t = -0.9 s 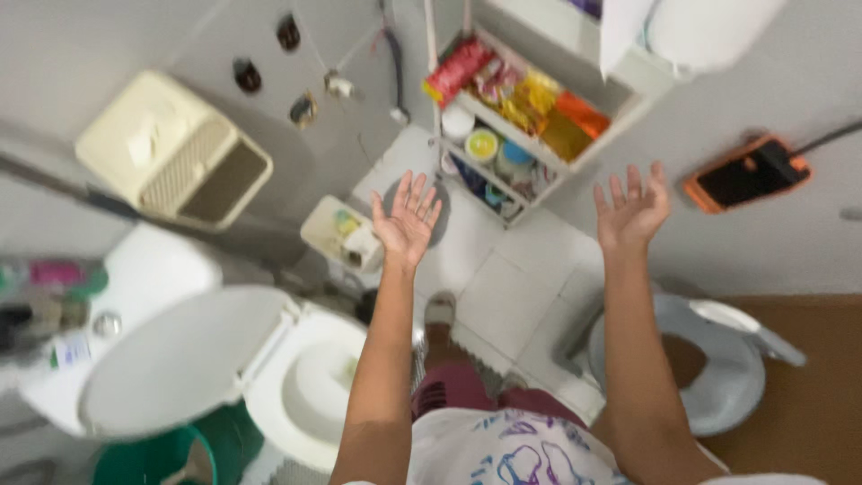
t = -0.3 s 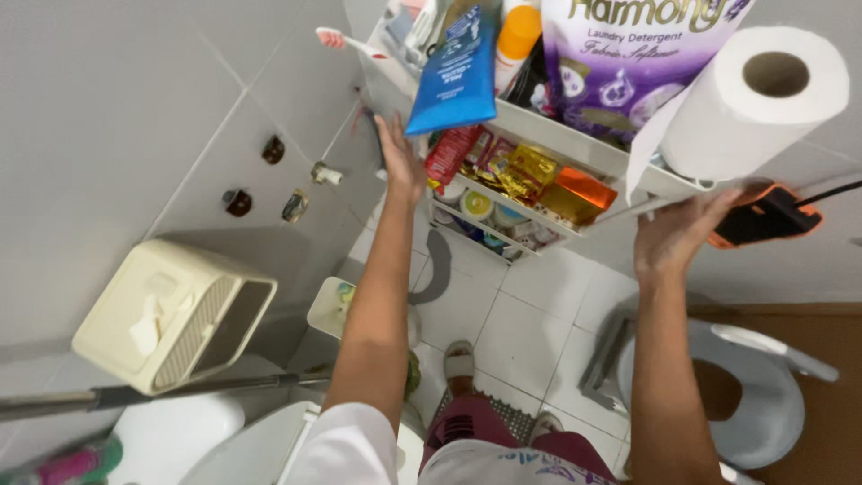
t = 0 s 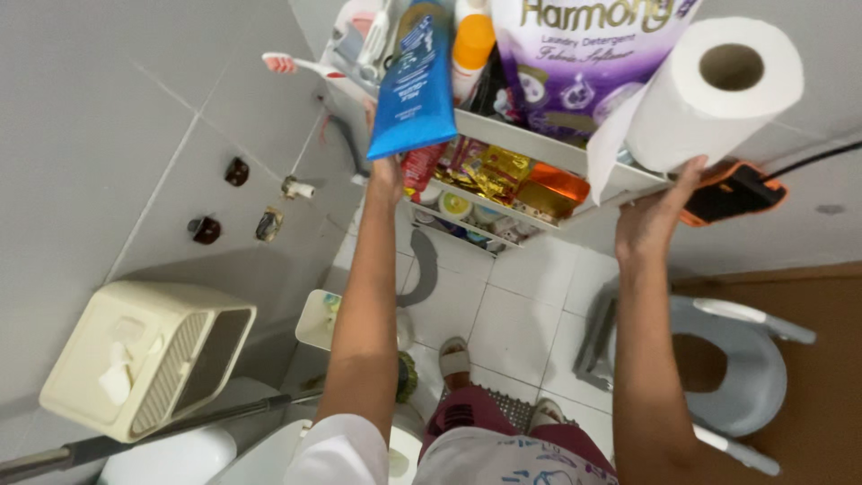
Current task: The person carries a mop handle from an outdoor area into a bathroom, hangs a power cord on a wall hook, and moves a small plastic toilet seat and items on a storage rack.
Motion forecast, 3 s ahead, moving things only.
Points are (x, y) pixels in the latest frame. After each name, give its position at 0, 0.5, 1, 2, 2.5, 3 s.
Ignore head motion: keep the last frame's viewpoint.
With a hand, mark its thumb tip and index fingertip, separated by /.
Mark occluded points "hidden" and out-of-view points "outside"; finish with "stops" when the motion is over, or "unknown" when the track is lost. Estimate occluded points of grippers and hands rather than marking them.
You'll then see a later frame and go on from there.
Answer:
white tiered storage rack with toiletries: (509, 145) (522, 167) (624, 198) (712, 239) (700, 241) (679, 253)
left hand: (362, 114)/(391, 99) (386, 118)/(406, 103) (522, 139)/(539, 138) (603, 175)/(600, 170) (600, 191)/(586, 174) (458, 313)/(480, 291)
right hand: (699, 171)/(689, 159) (732, 176)/(717, 157) outside/(860, 206) outside outside (618, 308)/(608, 288)

